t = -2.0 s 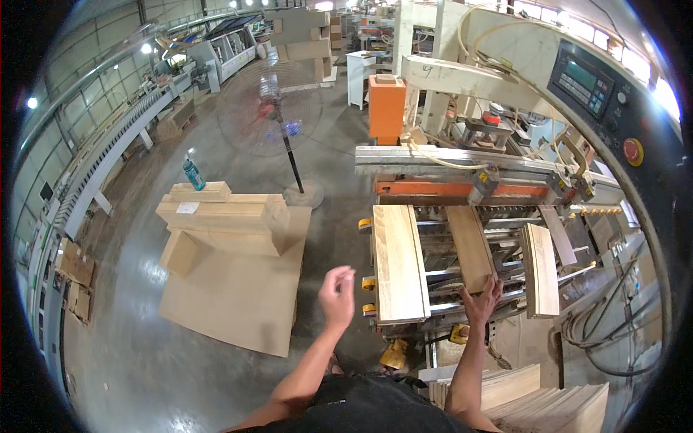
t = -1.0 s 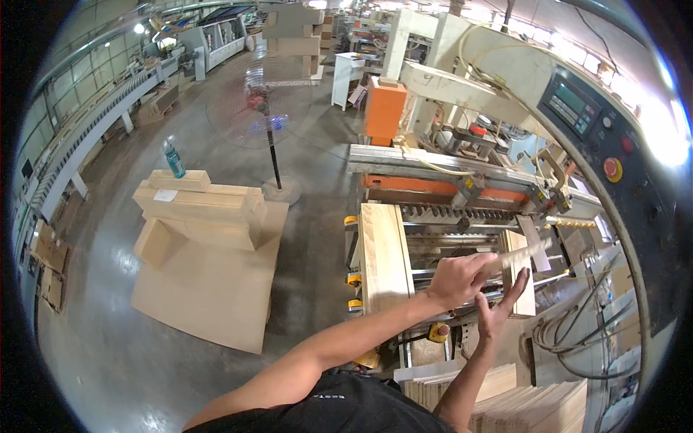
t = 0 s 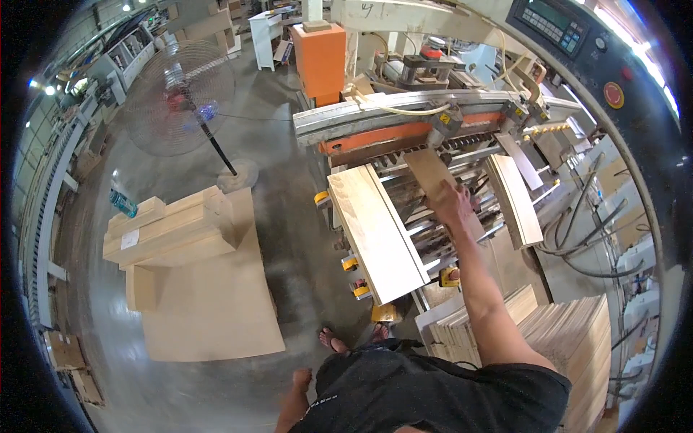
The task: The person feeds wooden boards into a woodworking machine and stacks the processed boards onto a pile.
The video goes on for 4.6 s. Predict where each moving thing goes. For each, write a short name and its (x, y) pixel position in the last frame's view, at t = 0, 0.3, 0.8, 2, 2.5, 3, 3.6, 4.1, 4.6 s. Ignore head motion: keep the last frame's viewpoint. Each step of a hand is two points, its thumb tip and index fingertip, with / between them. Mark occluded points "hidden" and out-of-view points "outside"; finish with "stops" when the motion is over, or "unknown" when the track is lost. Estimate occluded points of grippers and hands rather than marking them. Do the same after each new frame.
light wooden board: (442, 192) (440, 188) (442, 189) (439, 190) (436, 191) (467, 232) (511, 207) (512, 198) (505, 284)
small stack of wooden boards: (513, 200) (513, 200) (513, 200) (513, 200) (513, 200) (513, 200) (513, 200) (512, 203) (509, 286)
left hand: (316, 378)/(309, 378) (310, 348)/(310, 352) (308, 307)/(310, 310) (327, 354)/(326, 356) (318, 345)/(318, 347) (309, 358)/(309, 363) (324, 334)/(322, 335) (314, 350)/(313, 354) (316, 327)/(314, 334)
right hand: (432, 205)/(448, 184) (428, 200)/(444, 177) (424, 195)/(441, 174) (447, 240)/(458, 214) (446, 242)/(455, 215) (512, 254)/(506, 256) (541, 250)/(538, 247) (529, 229)/(524, 226) (501, 324)/(500, 312)

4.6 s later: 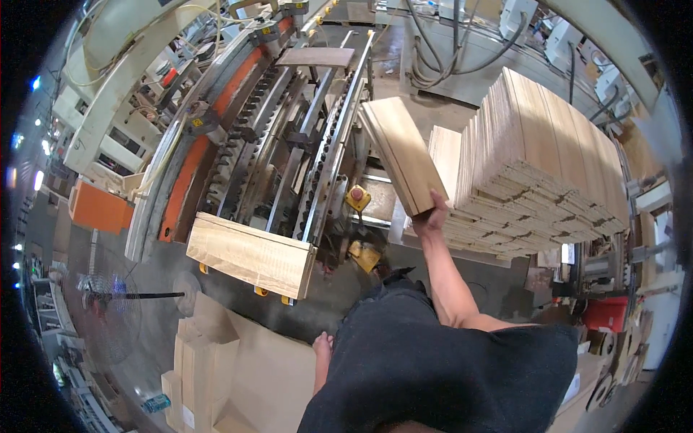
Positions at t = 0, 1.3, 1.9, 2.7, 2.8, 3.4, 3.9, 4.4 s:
light wooden board: (406, 154) (444, 159) stops
small stack of wooden boards: (400, 159) (442, 161) (442, 161) (442, 161) (442, 161) (442, 161) hidden hidden
light wooden board: (250, 254) (250, 254) (250, 254) (250, 254) (250, 254) (244, 250) (269, 181) (264, 172)
left hand: (326, 331)/(332, 337) (338, 333)/(341, 334) (361, 351)/(364, 349) (354, 336)/(357, 337) (354, 336)/(357, 336) (356, 347)/(364, 348) (366, 348)/(363, 352) (322, 358)/(326, 358)
right hand: (432, 191)/(425, 180) (426, 205)/(419, 206) (374, 134)/(380, 134) (358, 181)/(360, 171) (351, 180)/(353, 171) (269, 274)/(253, 231) (286, 203)/(273, 165) (260, 190)/(261, 156)

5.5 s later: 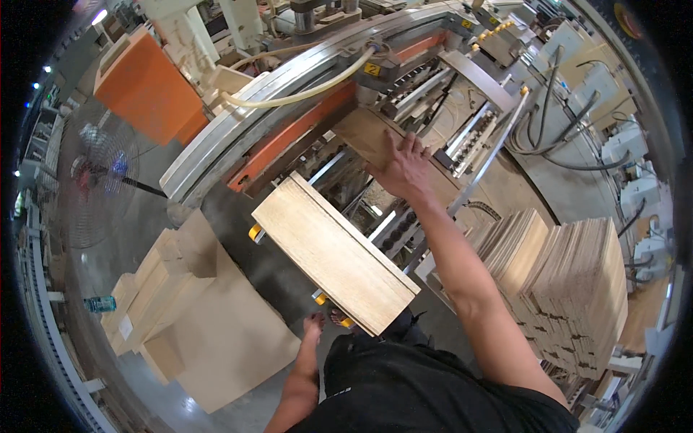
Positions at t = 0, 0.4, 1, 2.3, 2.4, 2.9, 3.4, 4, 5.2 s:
light wooden board: (388, 155) (383, 150) (380, 139) (419, 219) (433, 223) (547, 229) (440, 196) (403, 173) (379, 153)
left hand: (319, 311)/(322, 314) (318, 312)/(319, 315) (334, 355)/(337, 358) (480, 261)/(474, 230) (482, 262)/(479, 227) (534, 244)/(543, 217) (448, 283)/(416, 255) (347, 363)/(342, 364) (324, 327)/(326, 330)
right hand: (370, 167)/(392, 132) (373, 165)/(389, 127) (368, 156)/(388, 116) (457, 232)/(476, 198) (469, 235)/(488, 201) (491, 230)/(514, 189) (441, 220)/(450, 181) (392, 183)/(399, 151) (379, 164)/(385, 127)

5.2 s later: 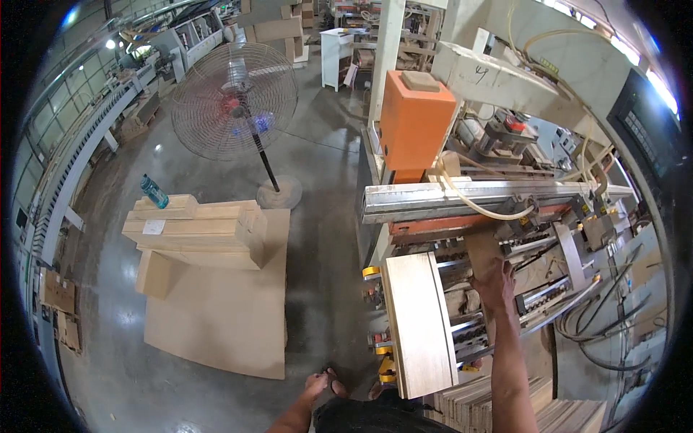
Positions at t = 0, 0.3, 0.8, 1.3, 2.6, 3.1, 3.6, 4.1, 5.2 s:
light wooden board: (489, 275) (490, 279) (489, 279) (491, 284) (523, 322) (544, 306) (550, 313) stops
light wooden board: (420, 323) (420, 323) (420, 323) (420, 323) (420, 323) (420, 323) (419, 320) (441, 315) (491, 288)
left hand: (328, 374)/(325, 377) (330, 372)/(331, 375) (319, 400)/(316, 403) (323, 416)/(318, 418) (315, 400)/(314, 402) (321, 392)/(321, 393) (319, 403)/(319, 406) (321, 405)/(318, 404) (319, 395)/(317, 397)
right hand: (477, 282)/(497, 259) (476, 283)/(496, 259) (475, 279)/(498, 252) (476, 325)/(497, 306) (545, 365)/(543, 355) (551, 341)/(551, 342) (417, 341)/(446, 311) (430, 343)/(452, 309) (476, 293)/(498, 273)

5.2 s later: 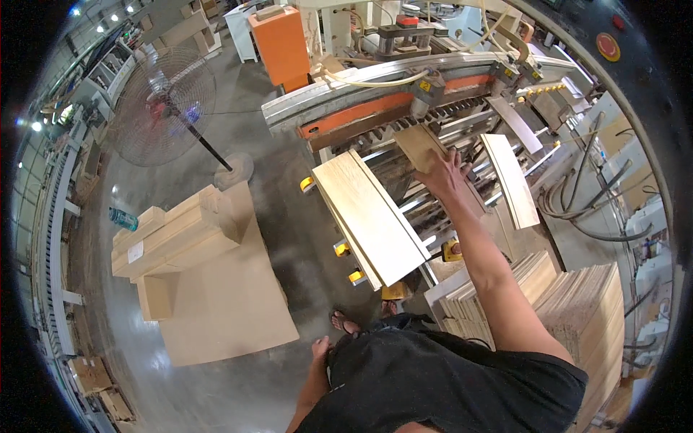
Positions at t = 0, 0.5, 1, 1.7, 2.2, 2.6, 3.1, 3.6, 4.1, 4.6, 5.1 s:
light wooden board: (434, 168) (429, 158) (427, 158) (433, 161) (433, 163) (432, 165) (437, 178) (465, 223) (440, 189) (437, 183) (438, 180)
left hand: (327, 335)/(327, 338) (319, 325)/(320, 328) (324, 306)/(324, 308) (323, 336)/(325, 341) (334, 345)/(335, 348) (308, 276)/(306, 271) (430, 245)/(425, 224) (472, 244)/(487, 227) (439, 213)/(445, 203) (299, 319)/(303, 319) (325, 340)/(328, 345)
right hand: (419, 176)/(434, 151) (413, 164)/(427, 139) (411, 162)/(424, 137) (407, 158)/(420, 133) (440, 201)/(461, 178) (443, 211)/(464, 187) (448, 230)/(468, 210) (509, 275)/(534, 223) (437, 245)/(471, 194) (423, 197)/(439, 166) (422, 194)/(436, 170)

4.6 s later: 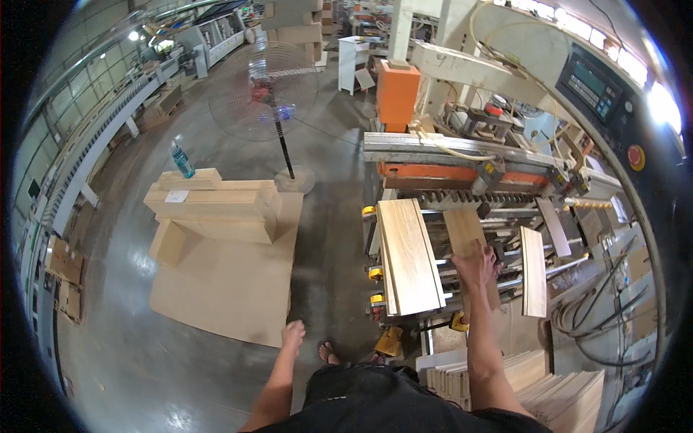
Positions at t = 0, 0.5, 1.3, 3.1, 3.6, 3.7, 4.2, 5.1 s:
light wooden board: (471, 254) (473, 252) (472, 229) (473, 234) (473, 233) (474, 234) (522, 285) (535, 269)
left hand: (302, 323)/(304, 325) (310, 356)/(310, 361) (323, 333)/(321, 335) (318, 360)/(317, 362) (322, 354)/(320, 358) (316, 361)/(314, 367) (315, 353)/(315, 357) (313, 361)/(311, 365)
right hand: (456, 260)/(478, 239) (456, 258)/(474, 242) (458, 232)/(473, 217) (469, 276)/(482, 255) (472, 279)/(480, 258) (477, 280)/(484, 265) (542, 327)/(540, 322) (516, 278)/(534, 282)

